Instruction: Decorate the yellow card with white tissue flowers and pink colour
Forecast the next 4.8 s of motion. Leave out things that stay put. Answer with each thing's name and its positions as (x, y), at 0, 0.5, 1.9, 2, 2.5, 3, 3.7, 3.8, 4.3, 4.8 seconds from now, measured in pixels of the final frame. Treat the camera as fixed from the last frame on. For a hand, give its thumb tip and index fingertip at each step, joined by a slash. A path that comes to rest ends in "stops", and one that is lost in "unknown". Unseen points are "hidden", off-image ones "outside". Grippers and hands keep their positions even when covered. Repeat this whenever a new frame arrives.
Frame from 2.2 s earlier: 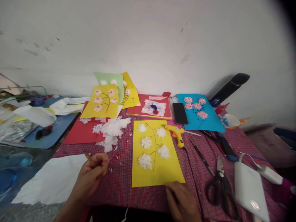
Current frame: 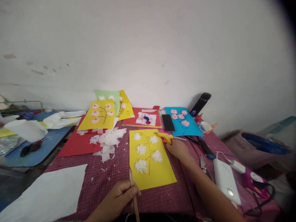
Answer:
thin wooden stick: (134, 195) (139, 180) (153, 179) (153, 179) (183, 165) (179, 167) (169, 170) stops
left hand: (138, 188)/(139, 199) (143, 175)/(143, 183) (150, 175)/(151, 189) (150, 176)/(152, 190) (132, 191)/(138, 183) (127, 194)/(133, 187) outside (95, 208)/(100, 211) (130, 201)/(136, 186) (137, 206)/(143, 190)
right hand: (169, 144)/(171, 145) (170, 145)/(172, 144) (168, 183)/(163, 179) (167, 183)/(162, 180) (192, 170)/(188, 167) (188, 173)/(186, 169) (178, 174)/(176, 170) stops

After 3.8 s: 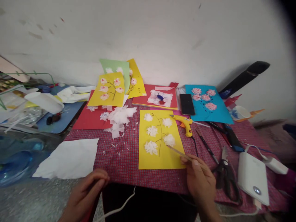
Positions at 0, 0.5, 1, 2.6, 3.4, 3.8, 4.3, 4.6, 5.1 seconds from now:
thin wooden stick: (183, 156) (184, 155) (183, 156) (196, 153) (202, 136) (193, 122) (172, 106) (170, 104) (169, 104)
left hand: (106, 179)/(110, 181) (138, 176)/(145, 164) (145, 183)/(152, 170) (138, 123)/(142, 121) (139, 123)/(142, 123) (140, 128)/(143, 127) stops
right hand: (193, 162)/(189, 156) (193, 162)/(189, 156) (192, 162)/(189, 157) (201, 159)/(199, 153) (205, 143)/(201, 137) (193, 126)/(191, 121) (172, 105)/(169, 104) (169, 103)/(166, 103) (169, 104)/(166, 104)

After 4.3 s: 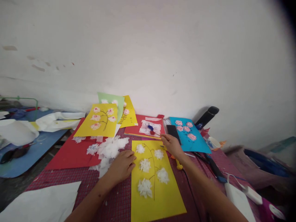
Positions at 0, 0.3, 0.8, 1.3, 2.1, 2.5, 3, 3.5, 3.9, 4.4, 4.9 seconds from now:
thin wooden stick: (163, 138) (161, 136) (160, 136) (160, 137) (162, 137) (163, 137) (152, 151) stops
right hand: (163, 137)/(159, 136) (160, 135)/(157, 134) (159, 136)/(156, 135) (160, 137)/(158, 136) (164, 136)/(164, 136) (165, 138)/(165, 137) (154, 152)/(153, 151) (152, 152)/(150, 151) (153, 151)/(151, 150) (154, 152)/(152, 151) (153, 154)/(150, 153)

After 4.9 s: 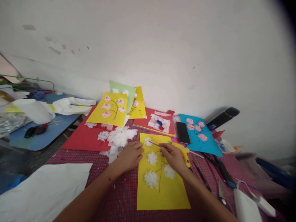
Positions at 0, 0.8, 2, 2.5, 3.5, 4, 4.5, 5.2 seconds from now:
thin wooden stick: (160, 146) (160, 144) (159, 142) (159, 143) (158, 142) (158, 142) (163, 134) (160, 140)
right hand: (162, 148)/(159, 147) (163, 147)/(159, 145) (161, 144)/(157, 144) (160, 145)/(156, 145) (160, 143)/(155, 144) (160, 143)/(156, 144) (164, 136)/(163, 135) (162, 138)/(162, 140)

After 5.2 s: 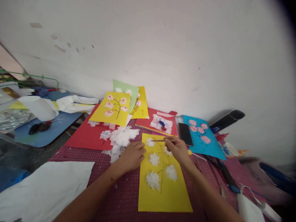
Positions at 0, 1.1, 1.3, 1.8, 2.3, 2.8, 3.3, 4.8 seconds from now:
thin wooden stick: (163, 141) (161, 139) (161, 140) (177, 127) (172, 130) (174, 130) (161, 139) (160, 140)
right hand: (165, 139)/(164, 141) (160, 139)/(158, 141) (161, 140)/(159, 141) (177, 129)/(175, 129) (173, 132)/(171, 132) (175, 131)/(174, 131) (160, 139)/(159, 139) (158, 141)/(157, 142)

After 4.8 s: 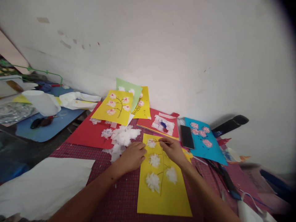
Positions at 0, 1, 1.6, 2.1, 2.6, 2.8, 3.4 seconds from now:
thin wooden stick: (161, 142) (161, 143) (161, 146) (159, 148) (163, 149) (162, 150) (175, 134)
right hand: (160, 142)/(158, 143) (161, 145)/(159, 145) (162, 148)/(159, 148) (161, 150)/(159, 150) (165, 151)/(163, 151) (164, 153)/(162, 152) (176, 134)/(175, 133)

